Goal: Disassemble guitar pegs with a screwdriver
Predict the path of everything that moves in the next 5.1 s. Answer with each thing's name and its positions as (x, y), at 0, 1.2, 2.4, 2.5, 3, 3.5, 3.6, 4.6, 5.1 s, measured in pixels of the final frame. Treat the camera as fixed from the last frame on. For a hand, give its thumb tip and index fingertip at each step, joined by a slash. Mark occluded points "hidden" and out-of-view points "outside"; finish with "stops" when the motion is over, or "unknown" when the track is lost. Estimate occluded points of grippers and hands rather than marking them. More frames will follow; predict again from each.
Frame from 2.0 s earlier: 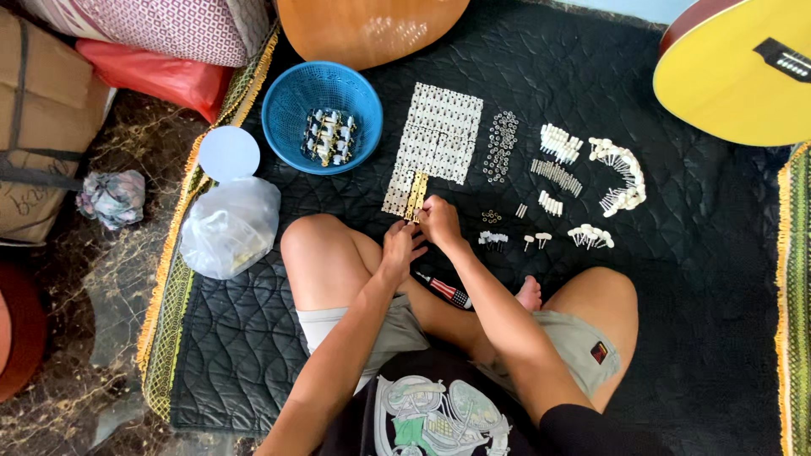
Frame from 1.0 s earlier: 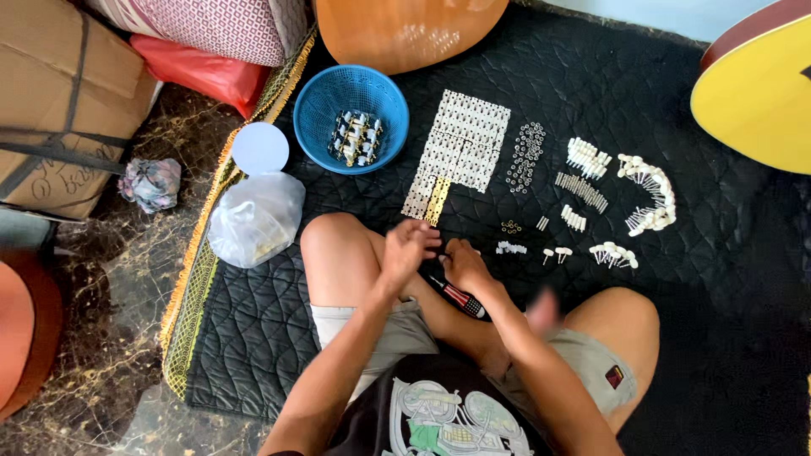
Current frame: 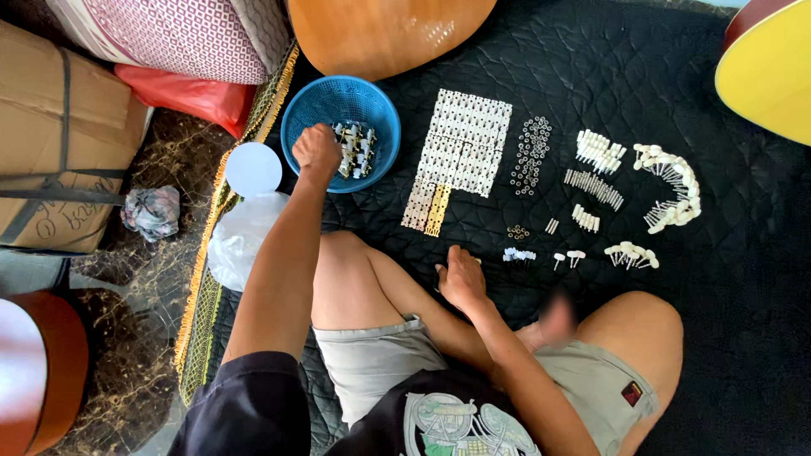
red and white flag-pattern screwdriver: (467, 304) (467, 304) (467, 304) (467, 304) (456, 301) (484, 257) (475, 260) stops
gold three-peg guitar tuner assembly: hidden (442, 263) (462, 288) (458, 285) (443, 264) (454, 269) (453, 270) (451, 260) (452, 263)
tuning peg with white knob: hidden hidden (474, 268) (469, 266) (456, 244) (464, 256) hidden hidden hidden
left hand: (330, 145)/(326, 142) (441, 263)/(446, 257) (464, 276)/(466, 256) (462, 272)/(463, 252) (444, 253)/(448, 233) (458, 264)/(466, 246) (456, 265)/(464, 247) (450, 261)/(459, 245) (450, 263)/(459, 246)
right hand: (436, 267)/(450, 263) (446, 266)/(442, 259) (473, 271)/(467, 260) (483, 264)/(479, 254) (467, 326)/(472, 317) (494, 283)/(501, 267) (486, 285)/(491, 270) (495, 277)/(476, 292) (484, 287)/(483, 272)

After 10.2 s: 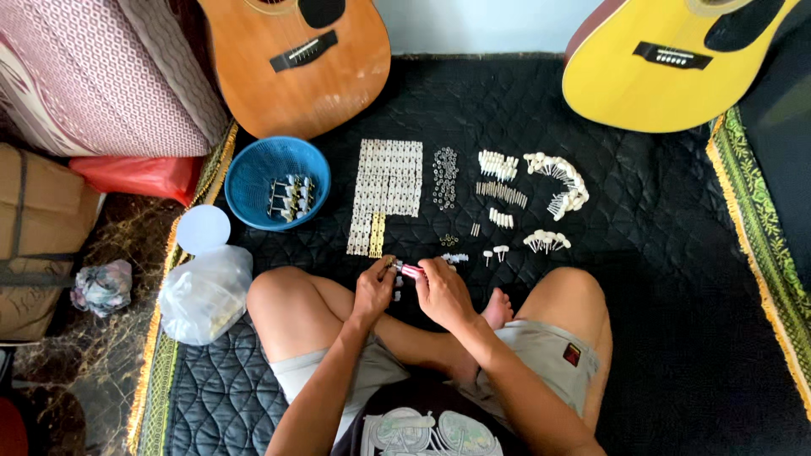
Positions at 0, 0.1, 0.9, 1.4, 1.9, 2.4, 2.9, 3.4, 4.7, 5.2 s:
red and white flag-pattern screwdriver: (412, 271) (413, 275) (406, 271) (408, 264) (402, 256) (405, 260) stops
left hand: (397, 269)/(398, 258) (395, 270)/(397, 258) (393, 268)/(394, 254) (394, 260)/(396, 247) (393, 254)/(395, 244) (394, 255)/(396, 245) (395, 257)/(398, 245) (397, 260)/(397, 247) (389, 247)/(398, 259) (388, 250)/(399, 254)
right hand: (416, 275)/(417, 268) (412, 285)/(408, 274) (408, 279)/(411, 265) (407, 271)/(413, 258) (406, 262)/(403, 258) (409, 266)/(412, 253) (406, 264)/(416, 255) (413, 268)/(410, 258) stops

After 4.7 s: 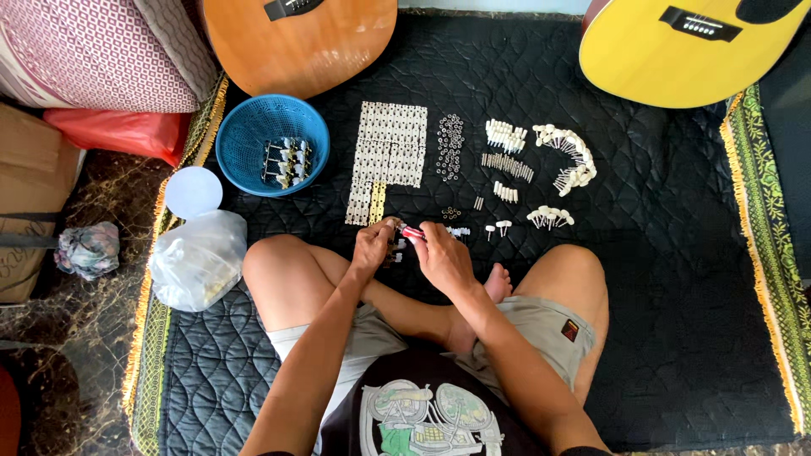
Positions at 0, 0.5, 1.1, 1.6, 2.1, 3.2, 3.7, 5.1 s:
red and white flag-pattern screwdriver: (413, 233) (411, 234) (412, 233) (412, 232) (408, 232) (424, 281) stops
gold three-peg guitar tuner assembly: (392, 242) (391, 245) (390, 243) (392, 245) (391, 245) (385, 253) (402, 262) (397, 245)
tuning peg with white knob: hidden hidden hidden hidden hidden (386, 235) (411, 251) (408, 228)
left hand: (392, 216)/(400, 229) (390, 220)/(401, 224) (394, 221)/(402, 217) (397, 212)/(402, 242) (394, 220)/(403, 223) (383, 230)/(392, 234) (411, 237)/(409, 247) (395, 220)/(404, 223)
right hand: (414, 241)/(421, 229) (414, 241)/(416, 226) (414, 241)/(417, 227) (418, 245)/(410, 241) (416, 246)/(410, 239) (416, 250)/(412, 250) (410, 241)/(407, 239) (492, 177)/(490, 173)

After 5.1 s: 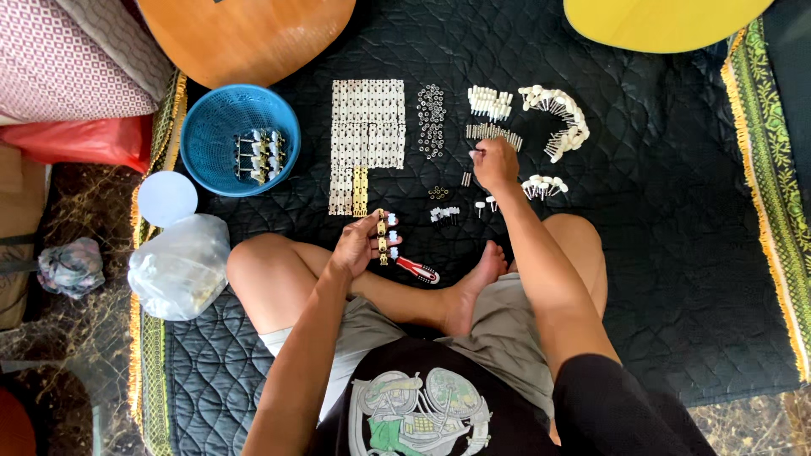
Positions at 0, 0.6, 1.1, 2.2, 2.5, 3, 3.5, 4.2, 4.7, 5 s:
red and white flag-pattern screwdriver: (416, 269) (416, 269) (416, 269) (416, 269) (416, 269) (416, 269) (416, 269) (416, 269) (413, 255) (415, 208)
gold three-peg guitar tuner assembly: (384, 238) (382, 247) (387, 245) (384, 240) (384, 243) (382, 231) (379, 226) (373, 228) stops
tuning peg with white knob: (393, 219) (395, 224) (397, 227) (395, 225) (393, 225) (448, 196) (444, 214) (456, 219) stops
left hand: (379, 212)/(389, 213) (379, 219)/(387, 224) (391, 233)/(395, 224) (391, 234)/(387, 221) (392, 234)/(389, 224) (391, 235)/(387, 221) (388, 230)/(384, 211) (382, 227)/(377, 210) (374, 222)/(368, 207) (374, 224)/(367, 208)
right hand: (479, 153)/(477, 149) (383, 227)/(377, 221) (393, 213)/(389, 209) (407, 204)/(406, 205) (395, 223)/(392, 217) (447, 197)/(442, 187) (448, 209)/(443, 208) (411, 264)/(417, 261) (408, 270)/(417, 263) (412, 220)/(409, 203)

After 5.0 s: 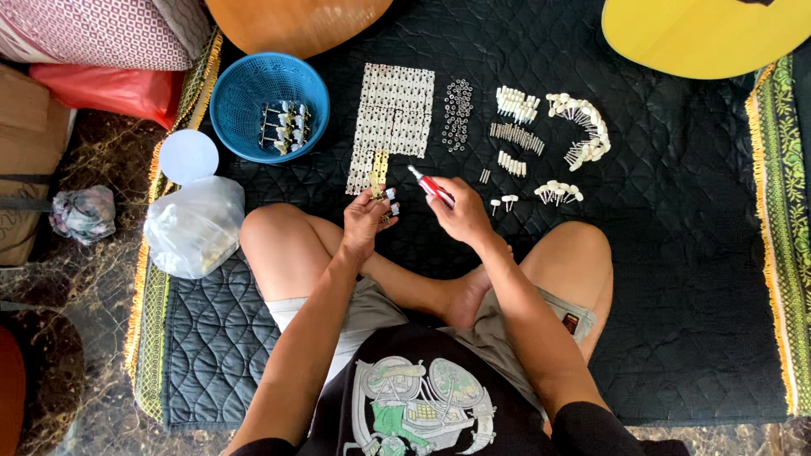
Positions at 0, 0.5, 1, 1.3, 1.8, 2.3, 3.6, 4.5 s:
red and white flag-pattern screwdriver: (433, 189) (410, 209) (409, 207) (409, 207) (402, 210) (407, 214) (413, 208) (413, 209)
right hand: (429, 200)/(429, 183) (406, 215)/(407, 204) (406, 214)/(407, 202) (405, 214)/(406, 202) (409, 209)/(409, 219) (407, 212)/(408, 219) (407, 205)/(417, 202) (410, 213)/(416, 193)

